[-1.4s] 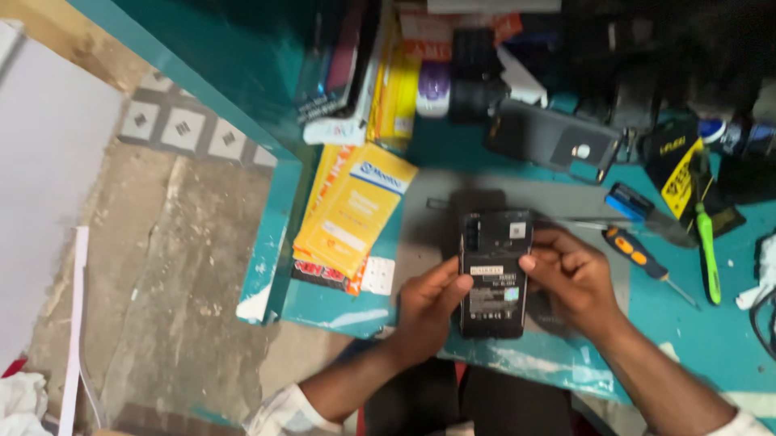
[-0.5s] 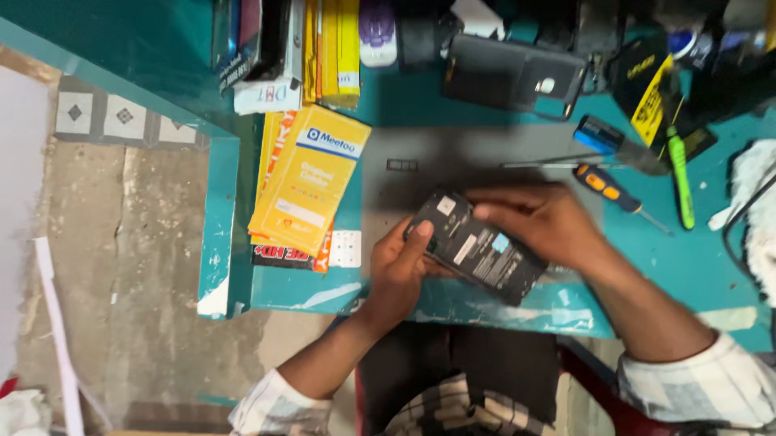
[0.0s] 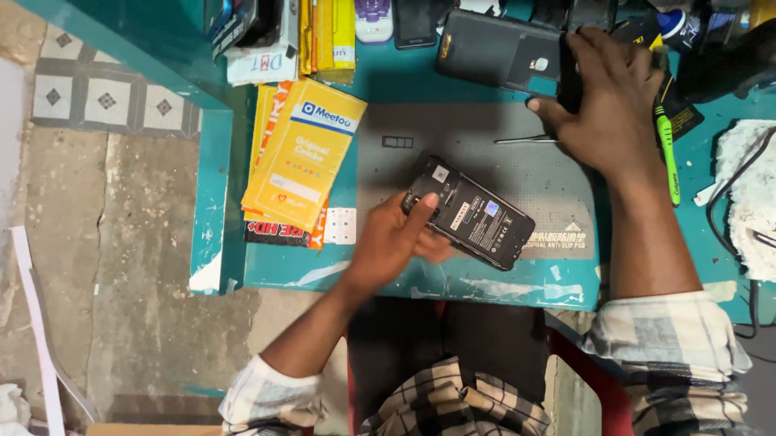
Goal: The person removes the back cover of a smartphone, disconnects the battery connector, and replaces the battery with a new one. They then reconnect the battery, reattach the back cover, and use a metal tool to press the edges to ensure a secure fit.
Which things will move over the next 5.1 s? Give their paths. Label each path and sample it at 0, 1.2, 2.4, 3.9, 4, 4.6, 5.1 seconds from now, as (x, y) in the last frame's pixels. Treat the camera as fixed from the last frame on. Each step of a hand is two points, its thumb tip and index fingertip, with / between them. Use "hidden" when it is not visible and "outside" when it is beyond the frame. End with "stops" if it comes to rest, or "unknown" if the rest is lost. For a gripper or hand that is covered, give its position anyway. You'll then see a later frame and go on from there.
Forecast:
black smartphone body with battery: (470, 213) (470, 220) (461, 225) (461, 225) (461, 225) (483, 206) (484, 200)
blue phone back cover: (507, 55) (555, 163) (478, 215) (501, 195) (499, 197) (511, 177) (510, 175)
left hand: (435, 194)/(443, 207) (443, 244)/(401, 202) (448, 253)/(438, 175) (442, 182)/(442, 159) (443, 184)/(441, 160) (445, 159)/(443, 148) (443, 158)/(443, 149)
right hand: (538, 114)/(575, 45) (546, 211)/(610, 84) (470, 260)/(462, 193) (513, 265)/(582, 177) (504, 272)/(566, 185) (522, 237)/(566, 168) (523, 225)/(586, 209)

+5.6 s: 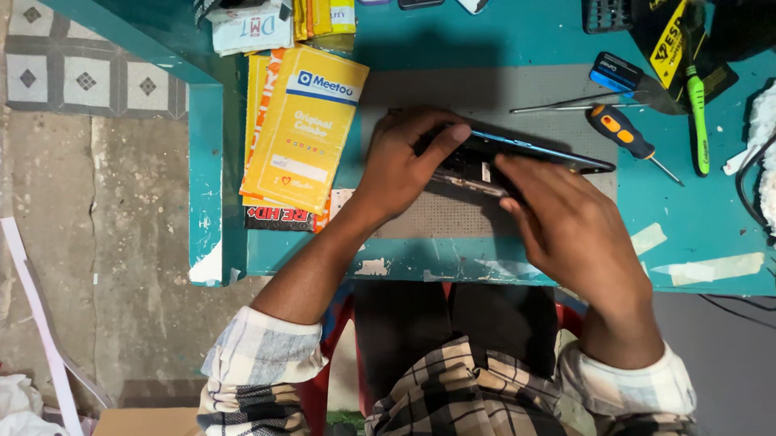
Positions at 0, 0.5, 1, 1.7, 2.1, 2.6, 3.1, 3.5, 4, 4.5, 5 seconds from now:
black smartphone body with battery: (487, 174) (482, 184) (469, 183) stops
blue phone back cover: (533, 148) (535, 147) (542, 144) (549, 139) (548, 140) (547, 146) (543, 153) stops
left hand: (464, 132)/(460, 124) (468, 131)/(466, 125) (468, 124)/(468, 123) (477, 115)/(469, 128) (477, 117)/(480, 121) (477, 133)/(467, 134) (462, 173)/(473, 122) (459, 182)/(476, 127) (458, 185)/(475, 128) (466, 192)/(474, 123) (464, 196)/(476, 132)
right hand: (504, 203)/(500, 163) (488, 227)/(484, 197) (487, 164)/(493, 143) (488, 144)/(502, 136) (481, 157)/(487, 154) (481, 199)/(464, 183) (485, 203)/(462, 186) (473, 193)/(476, 178) (466, 192)/(470, 177) (471, 175)/(475, 166) (476, 189)/(467, 174)

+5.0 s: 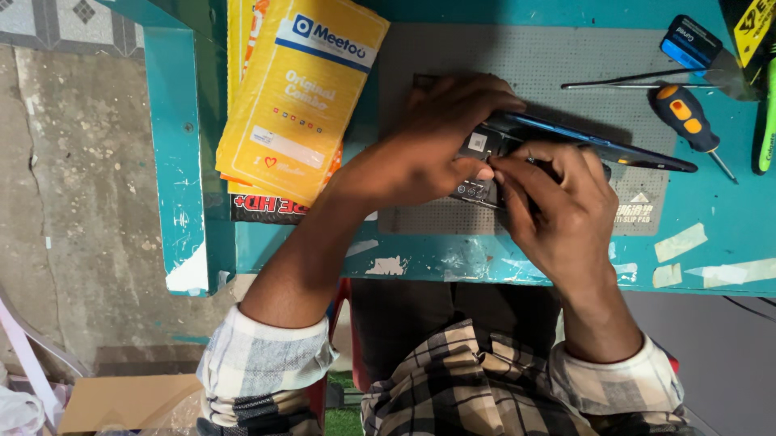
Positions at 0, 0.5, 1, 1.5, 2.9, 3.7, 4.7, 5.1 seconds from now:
blue phone back cover: (588, 140) (585, 140) (554, 49) (535, 53) stops
left hand: (488, 180)/(512, 107) (494, 146)/(504, 107) (460, 54)/(448, 23) (484, 207)/(483, 173) (484, 220)/(480, 170) (483, 209)/(480, 167) (488, 210)/(477, 165) (488, 210)/(472, 156)
right hand: (505, 174)/(499, 158) (493, 176)/(497, 159) (484, 178)/(497, 158) (515, 175)/(511, 148) (509, 186)/(507, 160) (498, 193)/(502, 154) stops

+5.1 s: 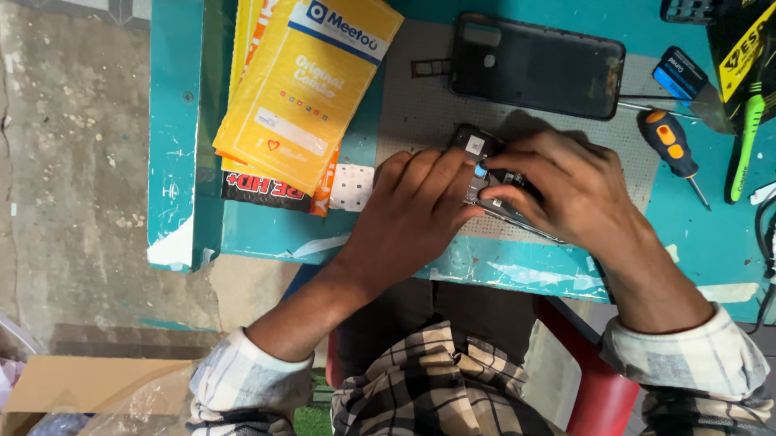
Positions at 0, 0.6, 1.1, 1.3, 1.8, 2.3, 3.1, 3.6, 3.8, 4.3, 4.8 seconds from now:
blue phone back cover: (536, 67) (536, 67) (538, 61) (538, 60) (533, 57) (536, 57) (400, 255) (398, 251) (401, 250) (403, 240) (402, 237)
left hand: (478, 214)/(468, 159) (475, 212)/(474, 168) (475, 212)/(475, 163) (481, 224)/(482, 162) (487, 208)/(480, 151) (485, 198)/(466, 128) (391, 180)/(421, 217) (391, 173)/(418, 233) (399, 171)/(411, 222) (399, 169)/(414, 213) (397, 163)/(409, 211)
right hand: (486, 199)/(497, 162) (499, 196)/(497, 170) (562, 117)/(569, 100) (572, 115)/(573, 102) (563, 110)/(566, 94) (575, 109)/(584, 95) (544, 149)/(532, 130) (509, 180)/(492, 161) (505, 175)/(492, 160) (506, 186)/(485, 156) (496, 181)/(484, 154)

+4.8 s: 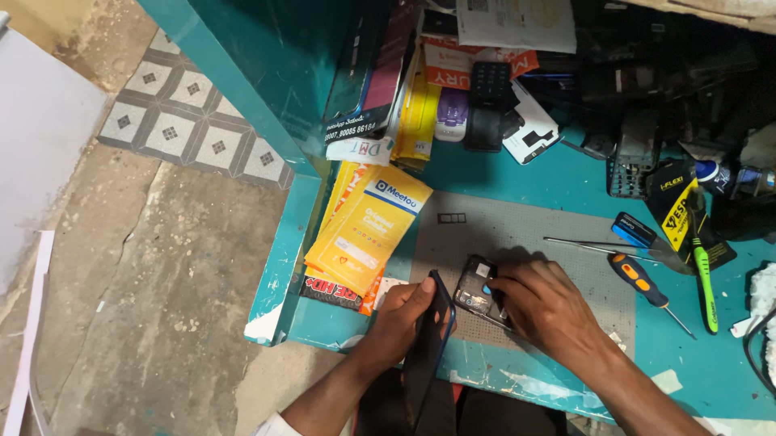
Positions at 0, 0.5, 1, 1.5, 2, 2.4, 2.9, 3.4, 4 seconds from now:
blue phone back cover: (428, 343) (432, 345) (435, 345) (439, 348) (437, 351) (437, 350) (443, 351) (444, 348) (448, 311)
left hand: (427, 281)/(435, 322) (434, 280)/(443, 322) (438, 282)/(444, 322) (439, 288)/(445, 322) (438, 289)/(444, 322) (437, 290)/(445, 322) (441, 291)/(450, 325) (442, 289)/(454, 324) (433, 280)/(443, 275)
right hand: (508, 304)/(494, 280) (511, 304)/(492, 278) (508, 304)/(489, 279) (502, 298)/(491, 281) (505, 302)/(493, 284) (518, 297)/(504, 283) (516, 303)/(498, 287) (511, 299)/(495, 289) (506, 355)/(498, 315)

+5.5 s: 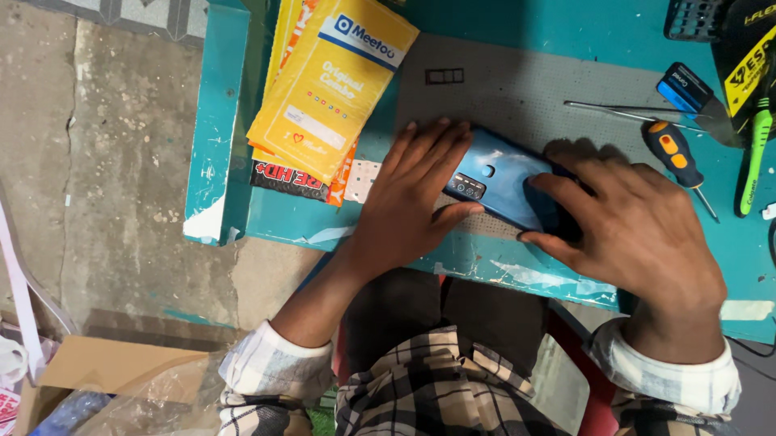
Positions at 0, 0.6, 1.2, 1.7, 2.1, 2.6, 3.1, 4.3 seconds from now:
blue phone back cover: (509, 182) (508, 182) (508, 182) (507, 182) (506, 183) (508, 181) (510, 180) (522, 156)
left hand: (481, 210)/(466, 133) (481, 205)/(465, 136) (481, 209)/(464, 145) (479, 212)/(462, 148) (480, 212)/(465, 150) (475, 217)/(465, 147) (472, 207)/(470, 149) (495, 164)/(507, 142)
right hand: (528, 239)/(548, 184) (526, 235)/(541, 183) (529, 239)/(540, 182) (532, 246)/(542, 188) (530, 246)/(538, 185) (530, 245)/(536, 177) (537, 229)/(549, 187) (530, 168)/(544, 148)

